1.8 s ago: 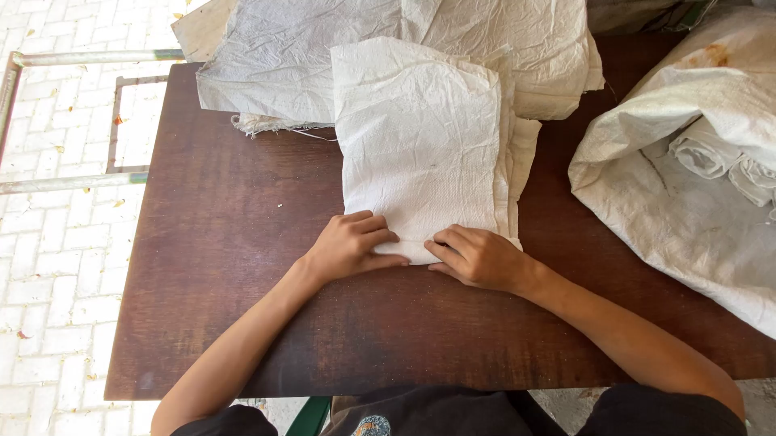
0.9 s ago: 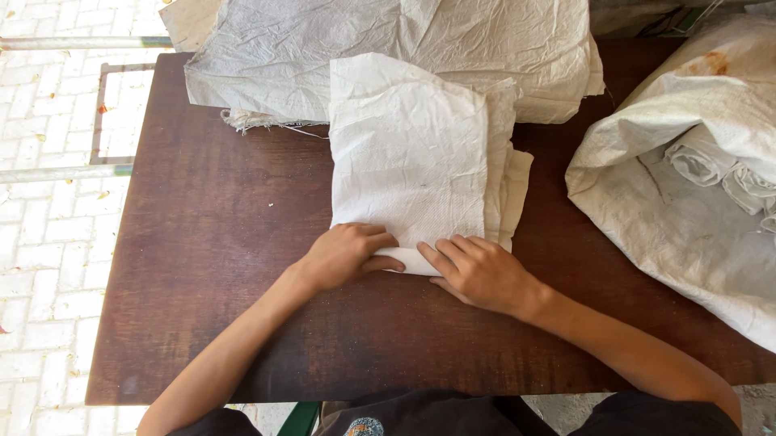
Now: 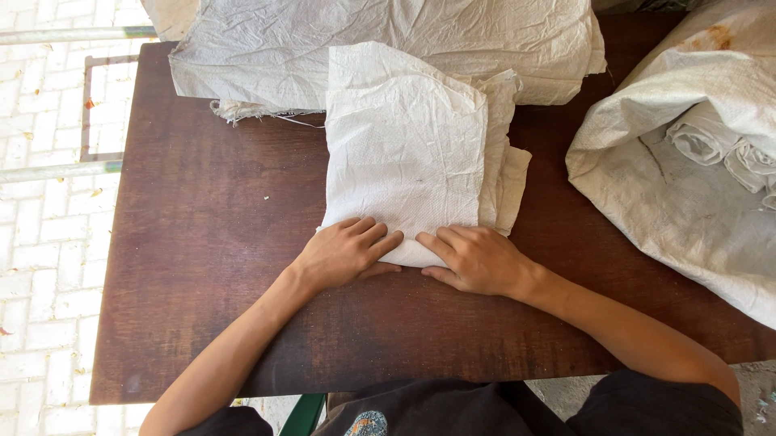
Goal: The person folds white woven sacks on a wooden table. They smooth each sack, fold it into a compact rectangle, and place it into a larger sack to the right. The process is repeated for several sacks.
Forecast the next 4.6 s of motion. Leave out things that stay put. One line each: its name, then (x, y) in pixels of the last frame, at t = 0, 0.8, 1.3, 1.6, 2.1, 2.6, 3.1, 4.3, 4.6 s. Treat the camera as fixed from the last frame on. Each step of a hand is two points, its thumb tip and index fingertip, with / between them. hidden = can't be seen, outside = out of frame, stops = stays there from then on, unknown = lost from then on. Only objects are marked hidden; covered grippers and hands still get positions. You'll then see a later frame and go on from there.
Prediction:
plain white woven sack: (417, 159) (415, 156) (411, 160) (408, 164) (408, 182) (407, 190) (401, 203) (403, 228) (405, 230)
left hand: (397, 271)/(397, 236) (398, 258)/(397, 220) (395, 255)/(393, 227) (393, 272)/(393, 226) (390, 277)/(393, 239) (397, 279)/(399, 237) (401, 288)/(395, 247) (396, 302)/(406, 255) (398, 295)/(405, 251)
right hand: (424, 275)/(422, 236) (425, 258)/(423, 228) (425, 266)/(425, 232) (425, 260)/(422, 233) (416, 283)/(414, 239) (422, 268)/(417, 241) (420, 282)/(416, 237) (425, 280)/(425, 259) (415, 294)/(421, 248)

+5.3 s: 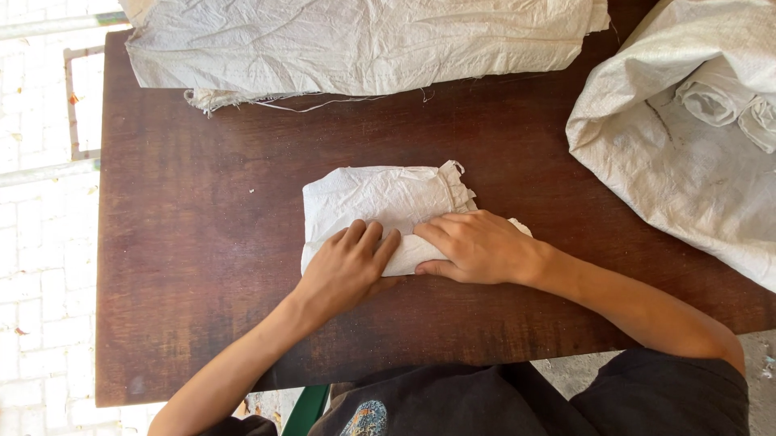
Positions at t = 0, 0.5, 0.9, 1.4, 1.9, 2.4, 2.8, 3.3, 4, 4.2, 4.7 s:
plain white woven sack: (400, 224) (400, 226) (402, 226) (406, 220) (412, 240) (412, 235) stops
left hand: (397, 282)/(390, 230) (396, 281)/(386, 231) (390, 277)/(398, 222) (389, 264)/(387, 217) (395, 285)/(396, 220) (379, 274)/(394, 211) (387, 277)/(400, 210) (392, 265)/(397, 207) (389, 264)/(395, 204) (381, 261)/(396, 197) (374, 258)/(397, 201)
right hand: (420, 274)/(420, 232) (411, 279)/(416, 230) (422, 270)/(421, 222) (425, 265)/(420, 211) (437, 278)/(431, 224) (443, 276)/(417, 208) (446, 273)/(414, 193) (443, 274)/(419, 205) (433, 265)/(420, 204) (434, 258)/(423, 205) (437, 270)/(427, 201)

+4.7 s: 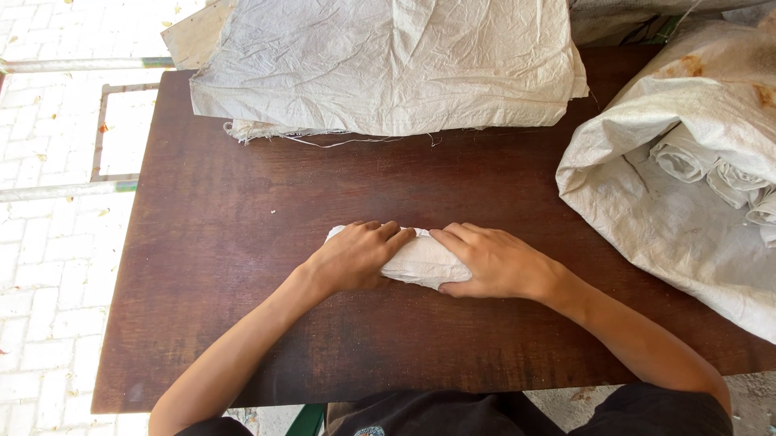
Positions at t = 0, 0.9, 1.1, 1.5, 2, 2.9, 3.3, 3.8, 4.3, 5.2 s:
plain white woven sack: (423, 258) (423, 256) (425, 260) (423, 259) (425, 259) (441, 254) (515, 261) (645, 308) (744, 302) hidden
left hand: (385, 280)/(410, 228) (375, 277)/(411, 225) (375, 279)/(412, 228) (376, 284)/(411, 228) (376, 281)/(409, 227) (391, 276)/(429, 223) (457, 241)/(498, 226) (610, 239)/(631, 248) (653, 224)/(751, 220) (654, 166)/(714, 152)
right hand: (443, 294)/(437, 230) (456, 291)/(437, 230) (468, 303)/(434, 231) (466, 298)/(436, 232) (467, 291)/(433, 229) (475, 289)/(448, 236) (525, 316)/(500, 258) (649, 381)/(618, 317) (703, 352)/(718, 318) unknown

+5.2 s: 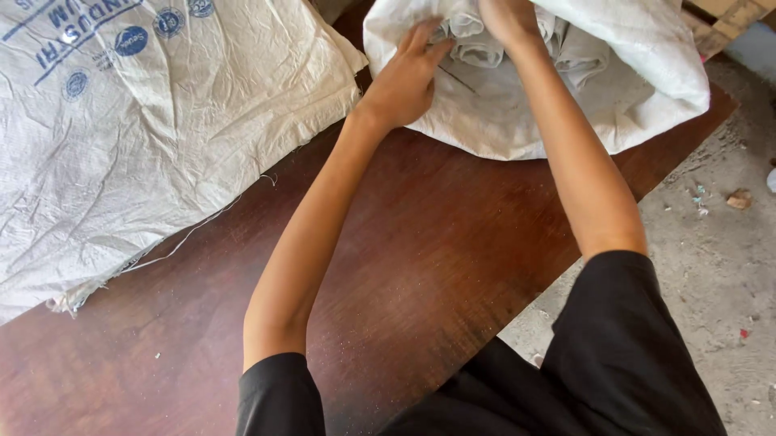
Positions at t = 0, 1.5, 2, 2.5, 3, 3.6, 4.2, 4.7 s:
white woven sack with blue print: (133, 80) (124, 97) (122, 98) (123, 106) (123, 120) (148, 112) (123, 203) (136, 214)
left hand: (426, 81)/(458, 39) (110, 234)/(94, 200) (98, 221)/(75, 204) (88, 225)/(61, 206) (171, 290)/(146, 232) (172, 217)/(121, 167) (112, 208)/(124, 174) (205, 209)/(114, 174)

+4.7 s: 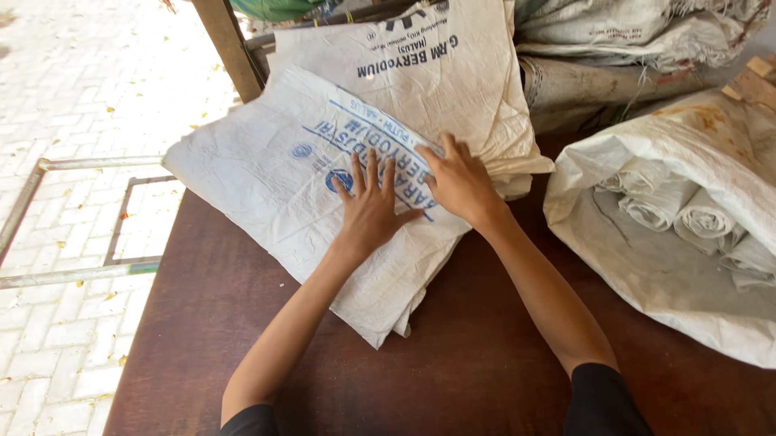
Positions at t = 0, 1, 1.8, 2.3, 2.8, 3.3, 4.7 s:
white woven sack with blue print: (333, 188) (355, 237) (402, 205) (400, 217) (414, 224) (393, 234) (385, 180)
left hand: (421, 212)/(391, 159) (415, 235)/(400, 162) (409, 204)/(412, 167) (314, 216)/(335, 212) (288, 233)/(319, 232) (343, 257)/(359, 230) (328, 218)/(339, 199)
right hand: (426, 179)/(420, 148) (446, 213)/(428, 200) (511, 167)/(493, 146) (528, 196)/(489, 182) (499, 212)/(489, 189) (475, 257)/(450, 248) (485, 172)/(488, 154)

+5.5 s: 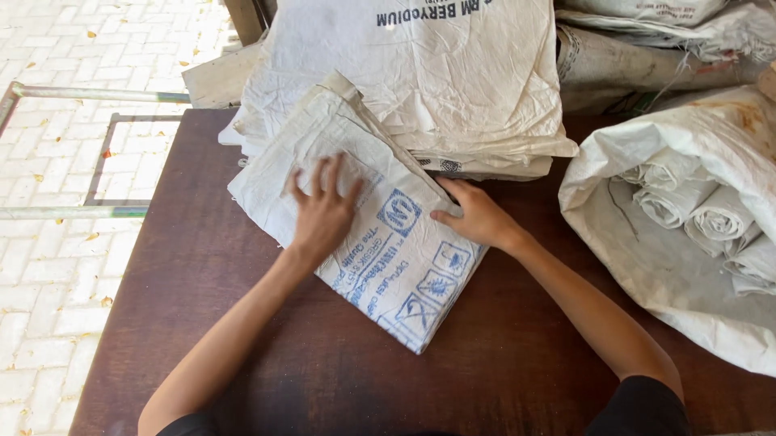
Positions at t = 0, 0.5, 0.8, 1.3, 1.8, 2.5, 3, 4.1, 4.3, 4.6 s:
white woven sack with blue print: (361, 212) (388, 285) (400, 288) (417, 249) (425, 267) (428, 288) stops
left hand: (356, 210)/(364, 182) (447, 337)/(457, 266) (449, 356)/(469, 290) (453, 347)/(471, 296) (459, 391)/(491, 357) (458, 405)/(492, 361) (449, 405)/(486, 363) (399, 232)/(396, 190) (398, 229)/(396, 191) (389, 221)/(393, 191)
right hand: (431, 217)/(437, 182) (426, 208)/(430, 186) (428, 216)/(430, 187) (468, 171)/(506, 130) (473, 184)/(503, 138) (397, 290)/(372, 261) (393, 259)/(379, 224) (410, 235)/(413, 189) (412, 231)/(415, 192) (383, 297)/(377, 250)

